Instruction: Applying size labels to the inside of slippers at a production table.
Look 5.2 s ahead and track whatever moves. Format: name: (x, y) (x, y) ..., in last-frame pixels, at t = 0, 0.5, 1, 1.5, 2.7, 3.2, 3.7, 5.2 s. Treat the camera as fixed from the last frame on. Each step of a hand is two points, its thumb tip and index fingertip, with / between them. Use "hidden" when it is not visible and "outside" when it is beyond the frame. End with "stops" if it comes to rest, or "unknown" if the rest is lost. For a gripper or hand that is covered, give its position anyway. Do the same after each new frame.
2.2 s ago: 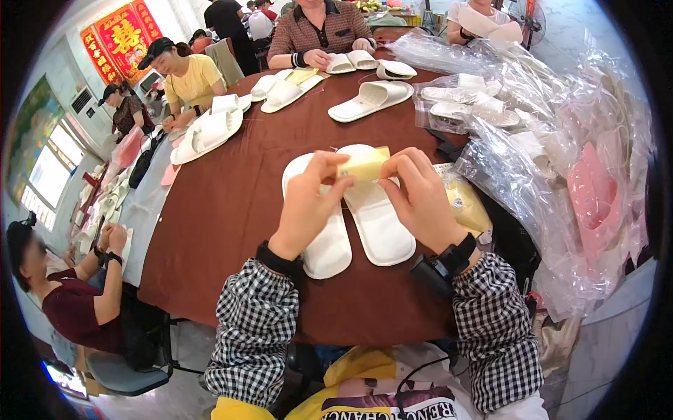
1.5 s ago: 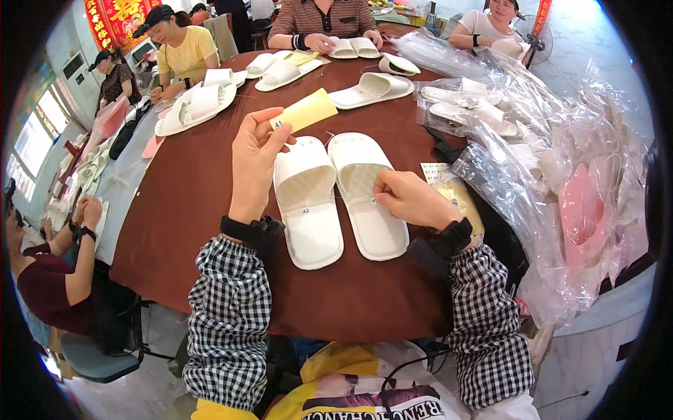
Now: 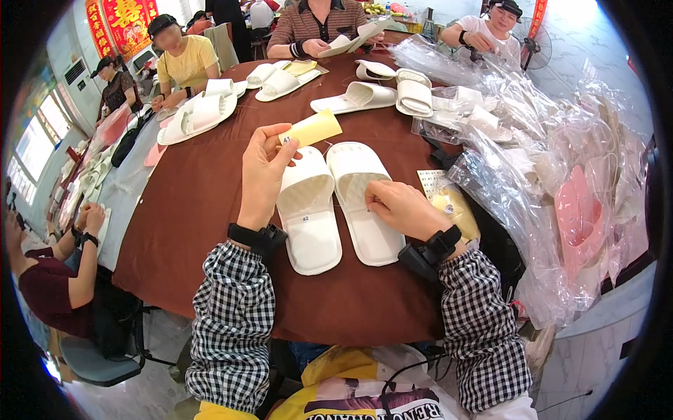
yellow size-label sheet: (311, 129) (310, 130) (311, 131) (303, 130) (340, 162) (421, 154) (404, 154) (430, 115)
white slipper: (307, 211) (307, 211) (307, 211) (307, 211) (307, 211) (307, 192) (267, 198) (121, 208)
white slipper: (364, 204) (364, 204) (364, 204) (364, 204) (364, 204) (365, 193) (325, 195) (161, 171)
left hand: (296, 141)/(291, 129) (295, 141)/(290, 128) (295, 141)/(290, 129) (275, 131)/(278, 130) (326, 172)/(333, 163) (386, 250)/(408, 209) (343, 269)/(350, 235) (181, 191)/(173, 177)
right hand: (374, 204)/(375, 200) (381, 205)/(378, 200) (396, 221)/(376, 212) (394, 221)/(372, 211) (382, 189)/(377, 155) (417, 163)/(414, 154) (388, 163)/(389, 161) (419, 111)/(422, 104)

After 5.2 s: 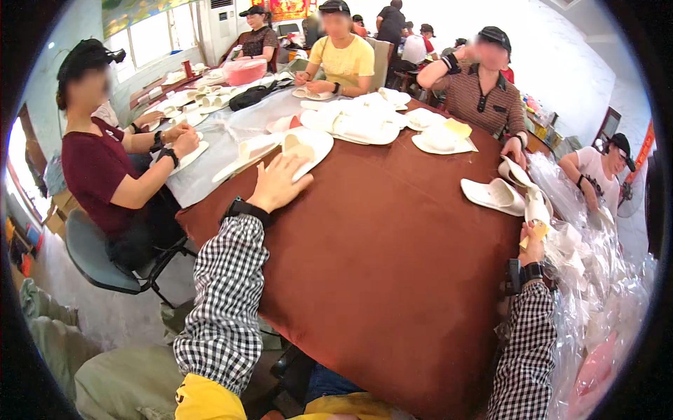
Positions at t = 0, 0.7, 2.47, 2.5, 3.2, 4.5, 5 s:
yellow size-label sheet: (534, 234) (452, 335) (491, 276) (495, 273) (478, 273) (492, 282) (497, 287)
white slipper: (244, 160) (274, 160) (274, 160) (274, 160) (274, 160) hidden hidden
white slipper: (303, 153) (316, 162) stops
white slipper: (538, 213) (474, 295) (437, 288) (440, 290) (410, 263) (424, 305) (427, 300)
white slipper: (536, 197) (490, 257) (472, 256) (472, 258) (467, 255) (469, 301) (471, 313)
left hand: (304, 180)/(302, 162) (412, 222)/(414, 204) (445, 262)/(446, 228) (448, 269)/(449, 231) (404, 229)/(399, 203) (448, 282)/(466, 265) (448, 277)/(466, 255)
right hand: (528, 226)/(532, 221) (445, 334)/(428, 323) (475, 283)/(476, 266) (485, 276)/(488, 257) (467, 284)/(477, 269) (488, 293)/(494, 264) (488, 300)/(497, 269)

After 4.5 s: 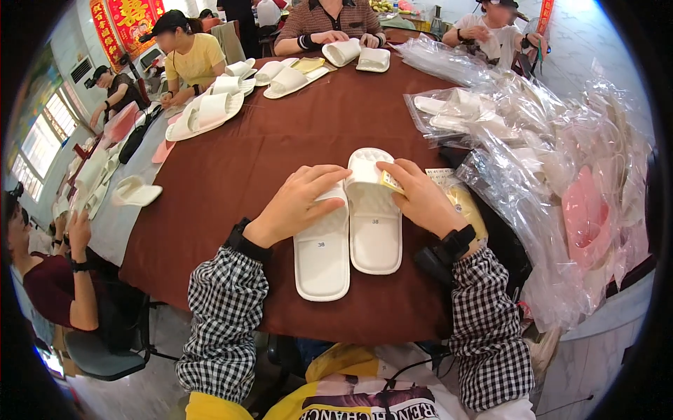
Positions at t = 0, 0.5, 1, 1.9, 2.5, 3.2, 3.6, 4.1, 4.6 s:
yellow size-label sheet: (392, 181) (395, 183) (360, 195) (352, 179) (372, 181) (367, 181) (356, 185) (356, 187) (358, 182)
left hand: (337, 205)/(348, 179) (333, 200)/(340, 170) (354, 208)/(356, 174) (331, 193)/(337, 182) (338, 196)/(346, 157) (338, 192)/(338, 168) (350, 197)/(345, 181) (352, 201)/(347, 186) (346, 193)/(339, 176)
right hand: (396, 193)/(384, 162) (394, 201)/(384, 166) (358, 221)/(360, 154) (384, 195)/(382, 190) (381, 181)/(383, 166) (373, 193)/(371, 167) (366, 198)/(366, 185) (368, 201)/(369, 194) (369, 196)/(376, 190)

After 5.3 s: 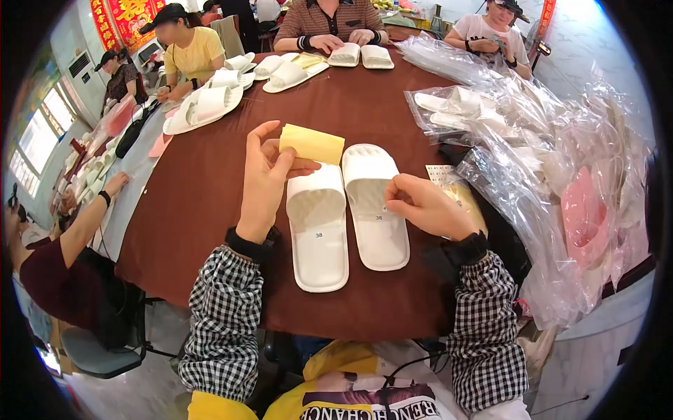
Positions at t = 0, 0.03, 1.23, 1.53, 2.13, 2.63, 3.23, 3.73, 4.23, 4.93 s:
yellow size-label sheet: (311, 145) (311, 144) (310, 143) (309, 142) (304, 141) (302, 143) (289, 143) (290, 145) (295, 145) (304, 148)
left hand: (291, 149)/(283, 121) (289, 147)/(282, 122) (288, 142)/(283, 124) (288, 143)/(283, 125) (281, 144)/(276, 125) (282, 145)/(277, 126) (272, 141)/(272, 133) (275, 139)/(277, 133) (278, 140)/(279, 134) (289, 145)/(289, 138)
right hand: (390, 205)/(393, 201) (390, 205)/(393, 202) (385, 210)/(387, 207) (386, 208)/(388, 204) (394, 216)/(385, 208) (402, 235)/(388, 224) (401, 233)/(391, 227) (402, 232)/(385, 222) stops

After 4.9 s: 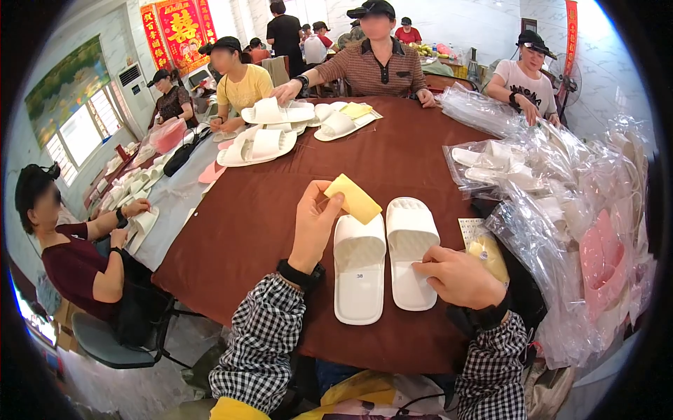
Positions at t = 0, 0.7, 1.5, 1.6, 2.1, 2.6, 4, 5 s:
yellow size-label sheet: (353, 198) (412, 265) (421, 224) (420, 224) (462, 200) (457, 206) (419, 227) (407, 246)
white slipper: (360, 267) (360, 267) (362, 265) (361, 265) (353, 239) (373, 239) (356, 233) (319, 189)
white slipper: (413, 253) (413, 253) (413, 255) (413, 256) (417, 213) (419, 212) (392, 233) (327, 213)
left hand: (341, 195)/(341, 189) (398, 261)/(405, 255) (360, 241)/(368, 218) (358, 239)/(366, 218) (338, 219)/(327, 194) (344, 260)/(347, 209) (353, 263)/(364, 205) (365, 243)/(363, 217)
right hand: (432, 276)/(421, 268) (400, 266)/(395, 218) (405, 241)/(411, 210) (405, 239)/(411, 212) (439, 205)/(455, 181) (436, 207)/(463, 190) (404, 232)/(416, 222) (387, 244)/(380, 235)

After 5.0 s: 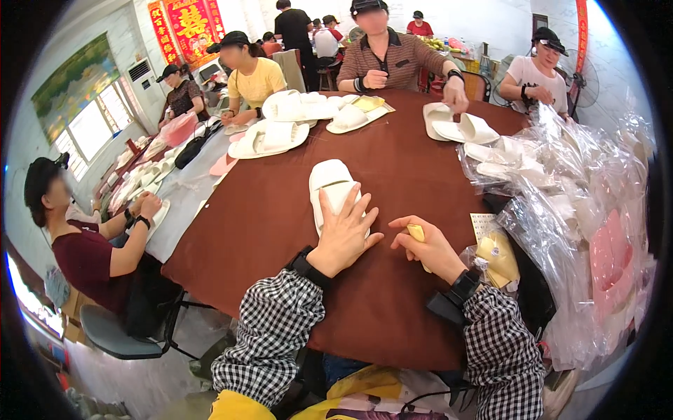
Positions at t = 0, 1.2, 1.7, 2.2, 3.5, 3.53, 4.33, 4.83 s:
yellow size-label sheet: (419, 239) (409, 243) (402, 237) (459, 196) hidden hidden hidden hidden
white slipper: (331, 181) (202, 195) (196, 196) hidden hidden hidden hidden hidden
white slipper: (339, 205) (197, 200) (196, 196) hidden hidden hidden hidden hidden
pair of white slippers: (503, 162) (503, 162) (503, 162) (503, 162) (490, 169) (489, 170) (491, 183) (353, 173)
clear plastic bag: (501, 165) (501, 165) (501, 165) (501, 165) (498, 166) (497, 166) (494, 170) (488, 176)
left hand: (377, 236)/(375, 210) (225, 203)/(223, 200) (352, 219)/(354, 200) (396, 230)/(404, 213) (462, 177)/(467, 167) (466, 177)/(472, 167) (495, 178)/(497, 172) (354, 168)/(354, 165)
right hand: (399, 238)/(392, 229) (395, 249)/(391, 233) (392, 243)/(389, 230) (464, 200)/(467, 197) (558, 156)/(561, 157) (557, 157)/(561, 157) (550, 166)/(554, 166) (557, 169)/(560, 170)

